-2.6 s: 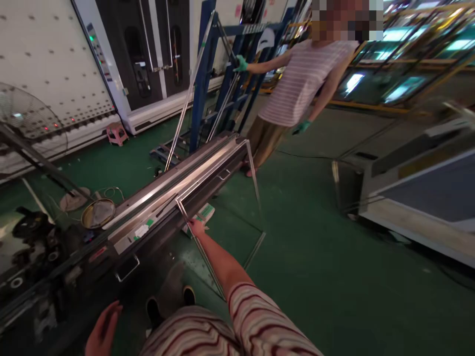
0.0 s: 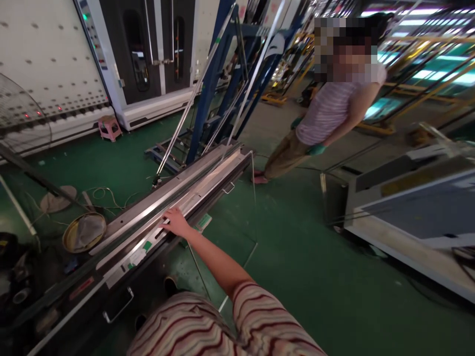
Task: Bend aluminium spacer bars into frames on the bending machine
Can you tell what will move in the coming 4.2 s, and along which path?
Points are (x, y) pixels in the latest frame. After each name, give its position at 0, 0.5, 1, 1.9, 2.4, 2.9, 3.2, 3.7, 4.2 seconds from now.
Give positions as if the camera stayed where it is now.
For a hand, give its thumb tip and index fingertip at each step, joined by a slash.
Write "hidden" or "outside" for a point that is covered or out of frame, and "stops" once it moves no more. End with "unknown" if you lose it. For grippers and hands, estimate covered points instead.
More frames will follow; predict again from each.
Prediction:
large rectangular aluminium spacer frame: (189, 183) (158, 208) (131, 220) outside (74, 256) (53, 279) outside outside outside
right hand: (158, 227)/(163, 221) (184, 190)/(190, 185) (161, 203)/(167, 201) (22, 300)/(46, 288) (111, 216)/(127, 206) (78, 244)/(78, 248) (11, 302)/(13, 307) outside outside

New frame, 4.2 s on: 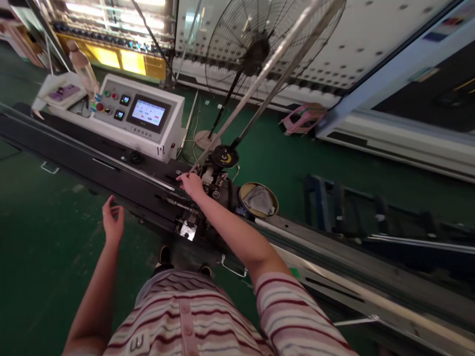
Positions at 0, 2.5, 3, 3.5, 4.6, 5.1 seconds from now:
large rectangular aluminium spacer frame: (156, 180) (304, 228) (354, 248) (247, 210) (420, 250) outside
right hand: (183, 177)/(178, 180) (380, 261)/(379, 261) (457, 263)/(432, 263) (293, 216)/(282, 217) outside unknown

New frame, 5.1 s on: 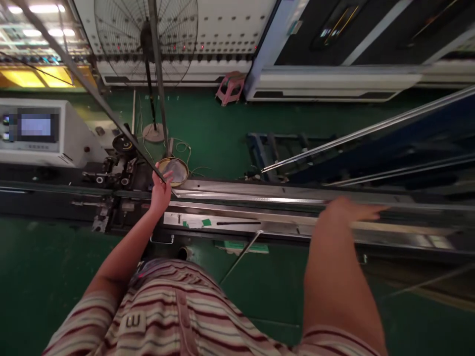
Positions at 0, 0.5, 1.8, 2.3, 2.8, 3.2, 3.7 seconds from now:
large rectangular aluminium spacer frame: (249, 199) (230, 194) (166, 191) (154, 196) (76, 201) (9, 202) outside

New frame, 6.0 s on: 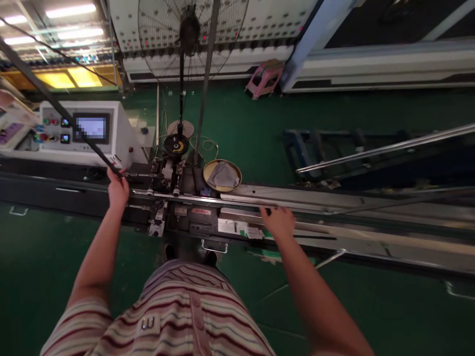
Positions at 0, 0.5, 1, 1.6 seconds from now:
large rectangular aluminium spacer frame: (212, 201) (228, 202) (149, 207) (61, 212)
right hand: (261, 208)/(269, 211) (286, 198)/(290, 194) unknown

